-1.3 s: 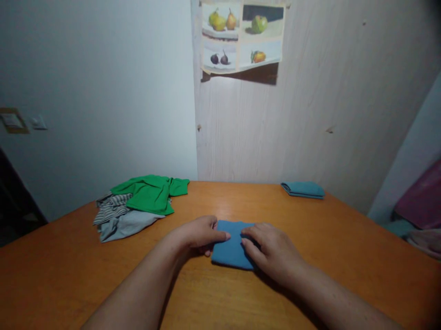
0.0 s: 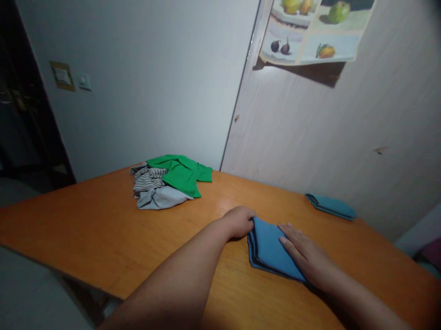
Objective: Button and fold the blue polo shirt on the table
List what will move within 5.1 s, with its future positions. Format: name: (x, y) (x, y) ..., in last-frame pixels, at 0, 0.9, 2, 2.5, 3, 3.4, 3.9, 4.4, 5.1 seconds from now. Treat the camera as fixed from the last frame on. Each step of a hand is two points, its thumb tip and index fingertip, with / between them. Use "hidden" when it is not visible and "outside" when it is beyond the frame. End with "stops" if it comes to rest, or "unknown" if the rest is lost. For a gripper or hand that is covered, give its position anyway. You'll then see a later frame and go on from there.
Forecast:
folded blue polo shirt: (273, 248) (273, 248) (265, 245) (265, 245) (264, 245) (263, 245) (279, 250) stops
left hand: (252, 226)/(257, 229) (256, 226)/(264, 225) (248, 221)/(253, 224) (248, 216)/(252, 220) (262, 223)/(254, 220) (259, 223)/(254, 222) (268, 213)/(266, 213) (289, 248)/(286, 228) (286, 258)/(278, 227)
right hand: (281, 242)/(278, 227) (280, 242)/(278, 227) (269, 252)/(264, 224) unknown

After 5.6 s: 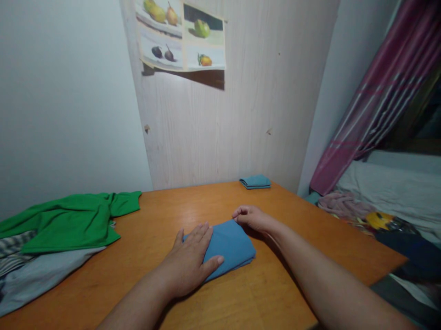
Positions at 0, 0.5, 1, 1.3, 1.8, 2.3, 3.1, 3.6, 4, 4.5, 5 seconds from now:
left hand: (220, 259)/(214, 229) (221, 259)/(214, 230) (221, 260)/(214, 228) (220, 259)/(208, 226) (221, 258)/(212, 226) (219, 260)/(213, 228) (220, 269)/(213, 227) (214, 252)/(208, 225) (195, 231)/(196, 232) (217, 245)/(220, 232) (219, 256)/(214, 232)
right hand: (236, 222)/(235, 218) (232, 224)/(227, 218) (232, 223)/(229, 223) (239, 217)/(237, 220) (239, 221)/(236, 223) (241, 217)/(242, 219) (232, 214)/(231, 215) (219, 238)/(216, 224) (220, 239)/(217, 225) (216, 235)/(214, 222) (213, 242)/(212, 228)

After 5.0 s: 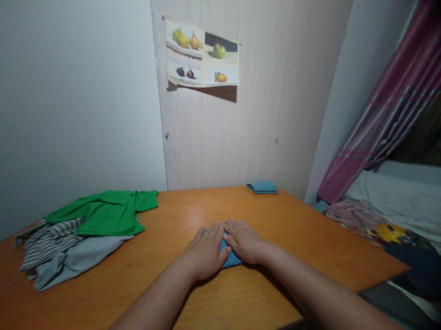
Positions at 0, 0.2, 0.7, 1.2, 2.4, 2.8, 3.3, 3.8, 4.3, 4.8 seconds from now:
folded blue polo shirt: (228, 250) (228, 250) (228, 250) (228, 250) (229, 241) (226, 239) (239, 249) (236, 257) (237, 268) (236, 267)
left hand: (231, 250)/(225, 230) (230, 251)/(224, 231) (229, 252)/(223, 230) (216, 248)/(219, 239) (221, 265)/(222, 267) (219, 267)/(225, 249) (225, 235)/(220, 231) (225, 242)/(219, 235) (223, 266)/(223, 252) (219, 252)/(209, 249)
right hand: (225, 238)/(223, 226) (224, 237)/(223, 228) (224, 237)/(222, 227) (261, 220)/(256, 220) (250, 258)/(247, 255) (246, 248)/(245, 243) (258, 230)/(252, 226) (250, 254)/(247, 236) (250, 253)/(249, 251) (250, 252)/(249, 244)

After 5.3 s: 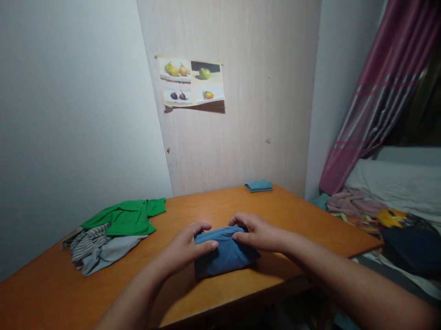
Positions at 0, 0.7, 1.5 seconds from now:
folded blue polo shirt: (226, 252) (226, 245) (244, 223)
left hand: (215, 243)/(212, 234) (217, 232)/(213, 234) (243, 249)/(246, 244)
right hand: (237, 238)/(231, 229) (245, 231)/(240, 226) (242, 226)/(242, 227)

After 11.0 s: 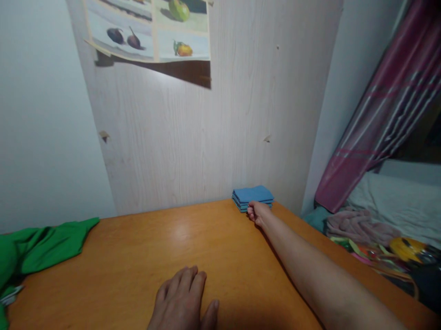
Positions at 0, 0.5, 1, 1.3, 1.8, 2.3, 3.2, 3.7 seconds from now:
right hand: (249, 205)/(249, 206) (248, 200)/(248, 202) (250, 200)/(248, 204) (251, 198)/(249, 202) (250, 199)/(251, 202) (251, 202)/(250, 204) (241, 218)/(242, 223) (231, 239)/(229, 241)

